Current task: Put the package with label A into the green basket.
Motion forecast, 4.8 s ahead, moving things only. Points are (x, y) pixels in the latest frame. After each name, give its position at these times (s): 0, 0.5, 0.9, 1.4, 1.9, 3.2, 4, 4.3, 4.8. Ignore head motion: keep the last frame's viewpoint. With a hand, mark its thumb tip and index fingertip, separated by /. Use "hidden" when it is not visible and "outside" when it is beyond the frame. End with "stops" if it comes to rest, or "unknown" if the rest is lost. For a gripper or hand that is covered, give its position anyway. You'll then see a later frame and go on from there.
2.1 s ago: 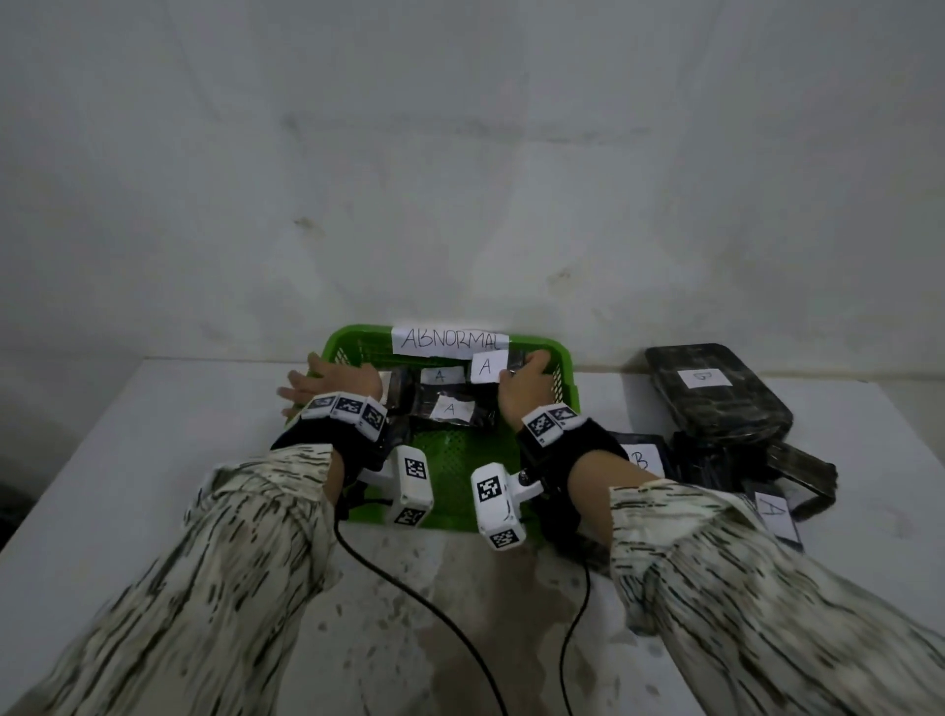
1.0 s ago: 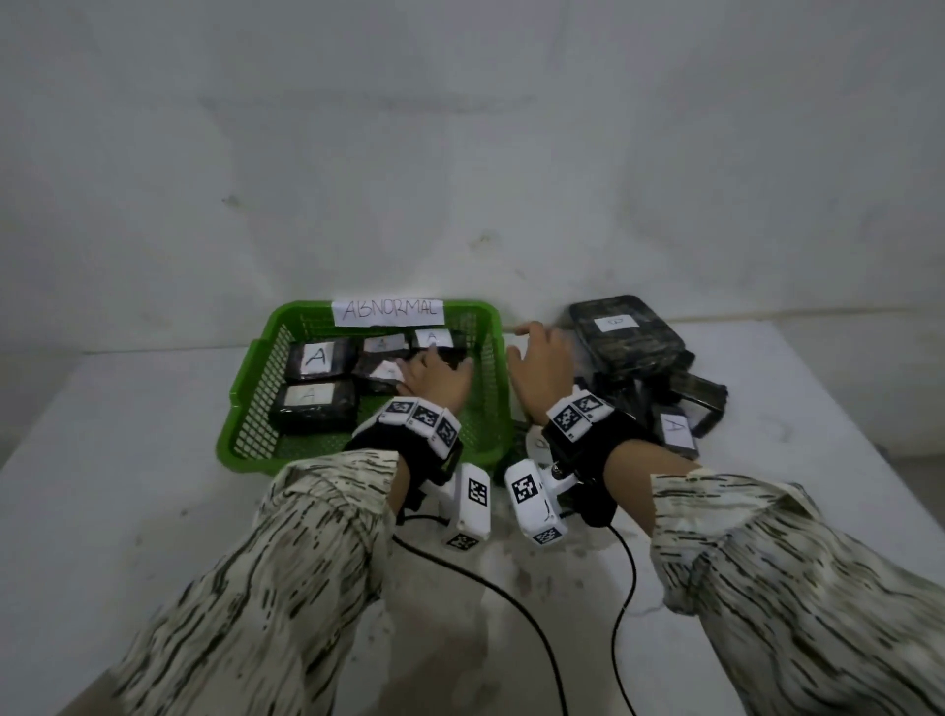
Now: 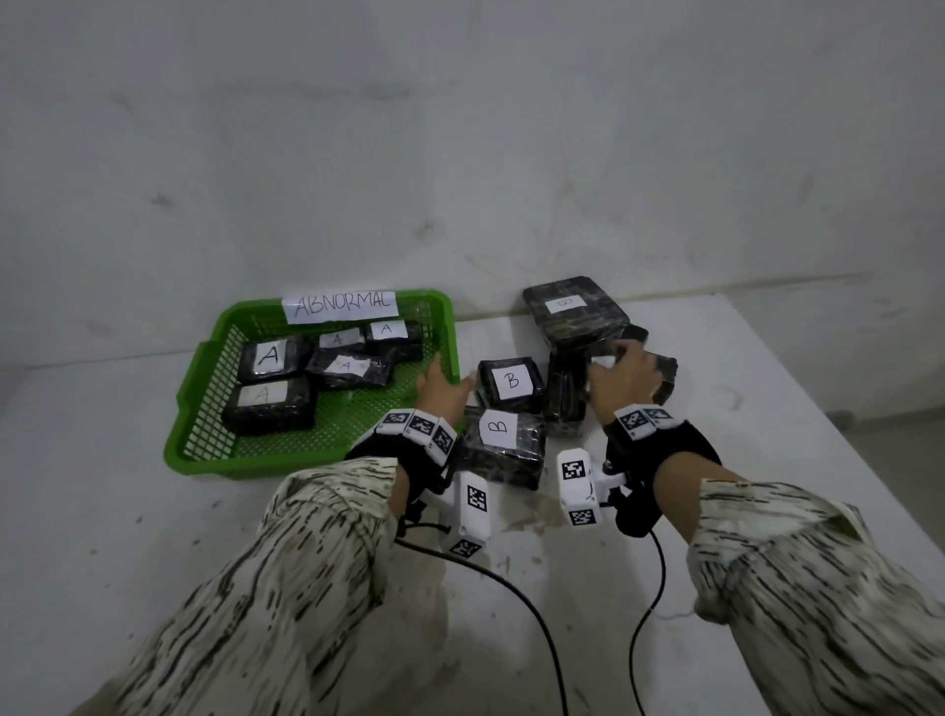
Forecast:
small dark wrapped package with label A: (608, 360) (468, 372) (432, 374) (423, 368) (403, 381) (414, 370) (423, 391) (425, 385) (421, 381)
left hand: (473, 377)/(440, 355) (454, 356)/(447, 351) (422, 366)/(411, 352) (422, 376)/(394, 353) (413, 358)/(393, 354) (412, 380)/(390, 350) (416, 368)/(426, 363) (416, 366)/(429, 357) (412, 363)/(421, 355)
right hand: (598, 366)/(616, 352) (470, 346)/(471, 344) (432, 363)/(428, 339) (412, 387)/(434, 328) (432, 370)/(448, 321) (404, 388)/(415, 346) (419, 361)/(436, 350) (428, 349)/(436, 347) (408, 395)/(424, 344)

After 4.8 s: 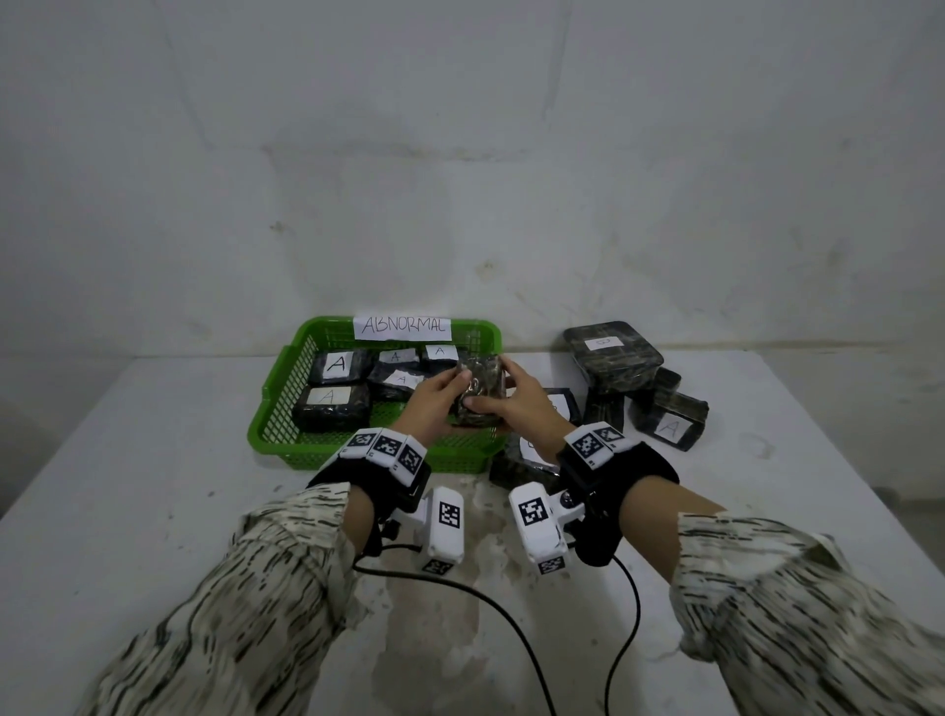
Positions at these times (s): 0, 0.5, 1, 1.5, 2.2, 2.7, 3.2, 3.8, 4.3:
small dark wrapped package with label A: (478, 388) (468, 390) (479, 397) (471, 391) (470, 388) (464, 382) (464, 371) (464, 386) (447, 378)
left hand: (471, 372)/(477, 369) (457, 355)/(469, 372) (475, 369)/(486, 375) (465, 384)/(466, 374) (460, 384)/(477, 387) (448, 380)/(461, 378) (443, 391)/(445, 343) (447, 391)/(456, 350) (413, 352)/(421, 364)
right hand: (466, 399)/(481, 358) (484, 381)/(501, 356) (478, 367)/(479, 368) (465, 394)/(470, 369) (467, 370)/(469, 361) (466, 404)/(470, 357) (472, 399)/(466, 362) (458, 379)/(458, 369) (448, 359)/(450, 365)

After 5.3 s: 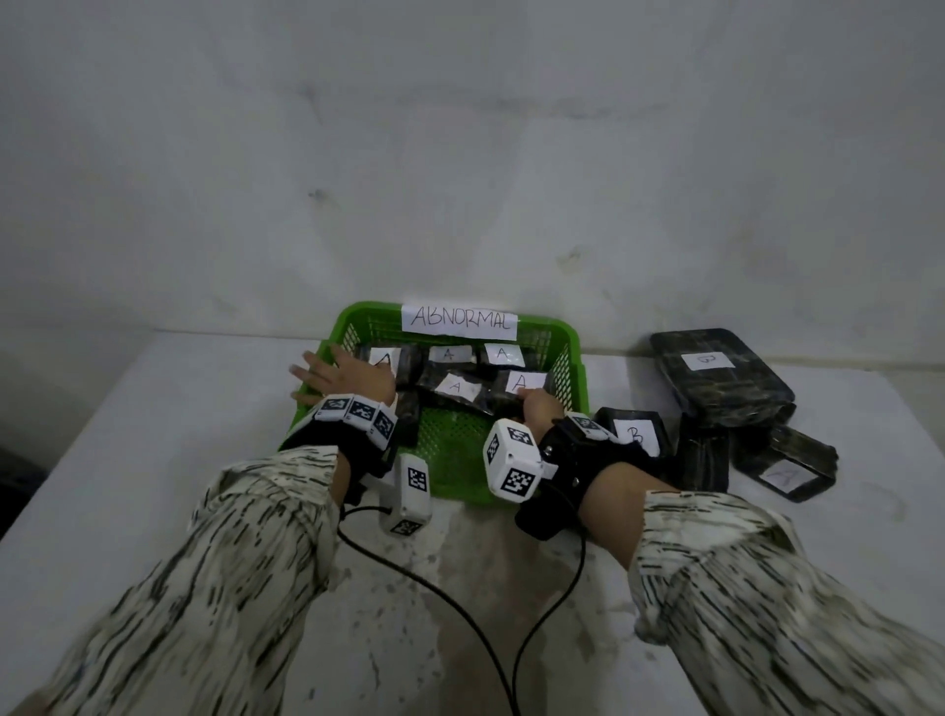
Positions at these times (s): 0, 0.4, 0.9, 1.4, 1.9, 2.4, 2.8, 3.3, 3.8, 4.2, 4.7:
dark wrapped package with red letter A label: (789, 464) (789, 464) (789, 464) (789, 464) (774, 453) (650, 420) (597, 429) (587, 431) (564, 429) stops
left hand: (378, 364)/(325, 343) (387, 377)/(337, 346) (457, 378)/(407, 341) (609, 428)/(563, 399) (587, 441)/(566, 395) (618, 383)/(602, 371) (581, 404)/(577, 377) (574, 423)/(563, 388) (536, 403)/(523, 389) (546, 395)/(516, 383) (545, 398)/(545, 391)

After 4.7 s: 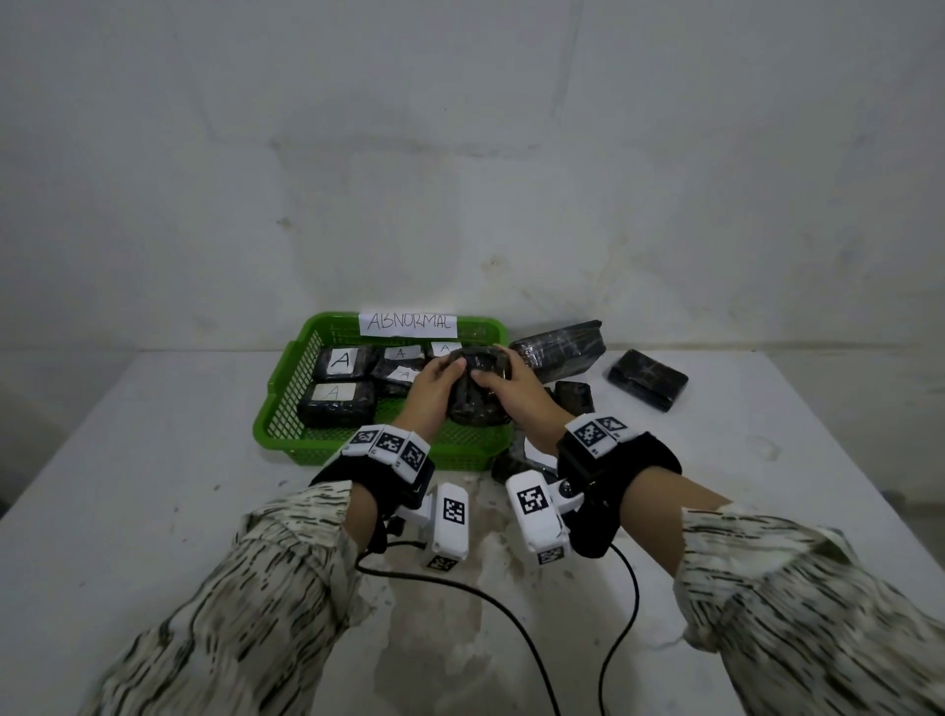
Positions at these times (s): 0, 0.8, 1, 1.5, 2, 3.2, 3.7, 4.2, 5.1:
left hand: (463, 361)/(467, 360) (459, 375)/(460, 355) (455, 376)/(463, 362) (459, 372)/(470, 364) (474, 368)/(476, 362) (473, 342)/(460, 358) (470, 362)/(478, 362) (473, 367)/(483, 368) (465, 350)/(484, 374)
right hand: (472, 368)/(483, 349) (463, 381)/(482, 342) (482, 362)/(493, 339) (483, 358)/(478, 342) (480, 375)/(478, 338) (487, 359)/(495, 342) (478, 359)/(472, 354) (474, 375)/(472, 357) (472, 365)/(466, 368)

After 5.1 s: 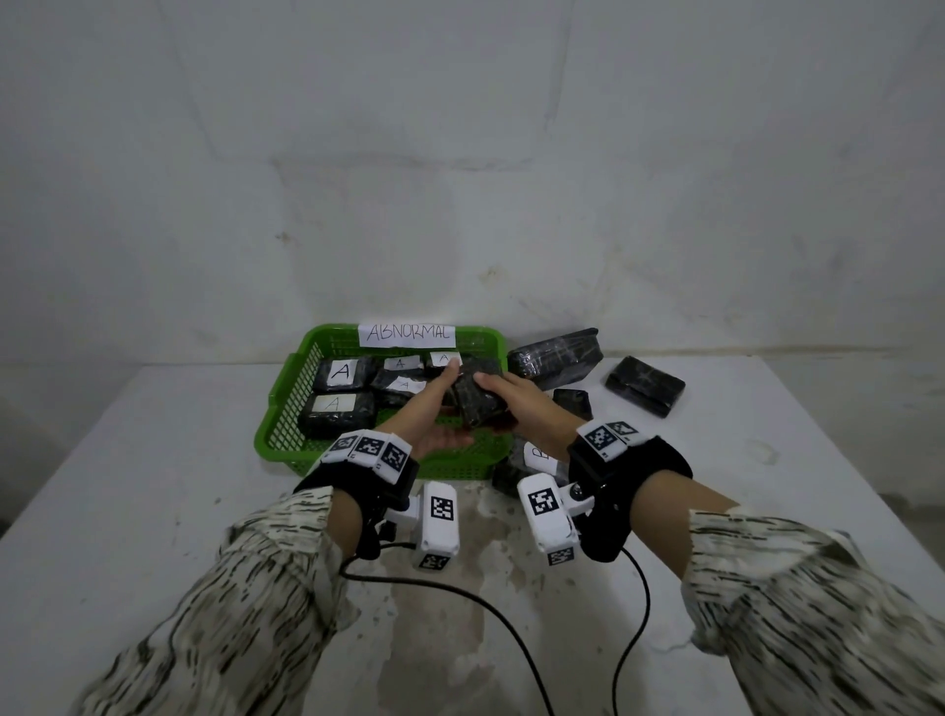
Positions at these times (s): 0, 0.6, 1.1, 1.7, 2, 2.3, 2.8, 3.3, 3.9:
dark wrapped package with red letter A label: (481, 393) (465, 387) (478, 391) (480, 392) (477, 392) (471, 387) (468, 390) (460, 390) (443, 383)
left hand: (463, 360)/(483, 384) (440, 356)/(471, 383) (446, 373)/(457, 370) (477, 417)/(462, 386) (476, 419)/(457, 389) (470, 417)/(451, 387) (467, 408)/(451, 384) (448, 365)/(450, 385) (411, 366)/(419, 399)
right hand: (471, 375)/(465, 378) (459, 390)/(454, 390) (474, 403)/(490, 364) (495, 353)/(474, 360) (487, 359)/(476, 361) (470, 369)/(465, 359) (480, 375)/(467, 357) (487, 343)/(443, 391) (471, 354)/(458, 405)

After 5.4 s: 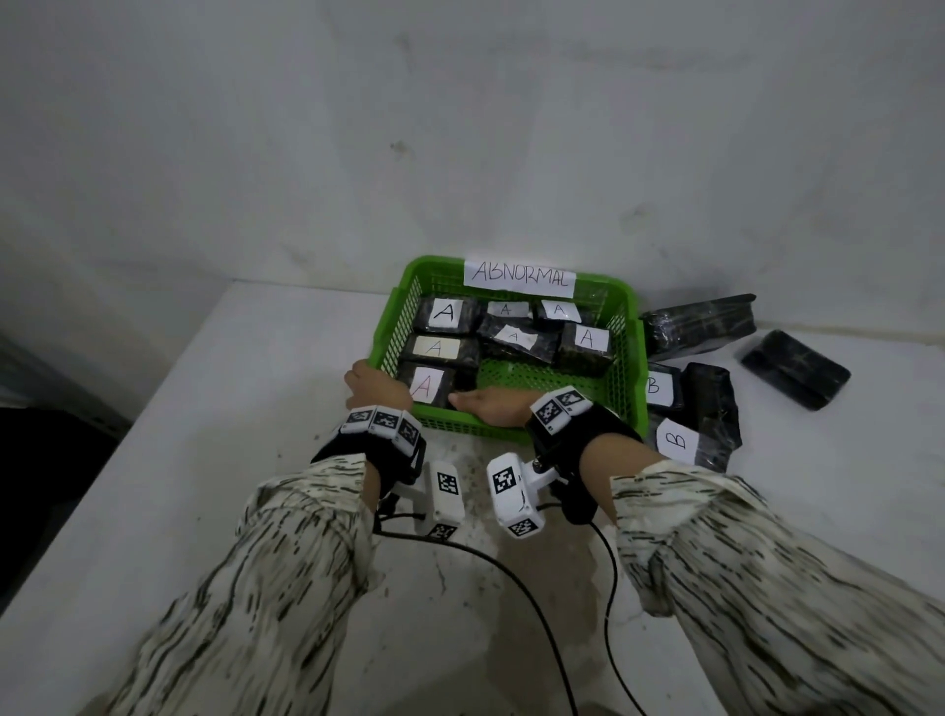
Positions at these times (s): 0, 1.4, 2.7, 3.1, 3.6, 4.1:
long black wrapped package: (713, 404) (749, 359) (641, 414) (643, 405) (643, 398) (621, 418)
left hand: (381, 385)/(367, 373) (656, 372)/(633, 351) (628, 391)/(609, 340) (624, 397)/(601, 341) (616, 403)/(582, 340) (624, 364)/(603, 353)
right hand: (452, 393)/(457, 395) (761, 363)/(743, 353) (636, 402)/(615, 385) (632, 430)/(616, 383) (614, 431)/(627, 361) (642, 396)/(648, 390)

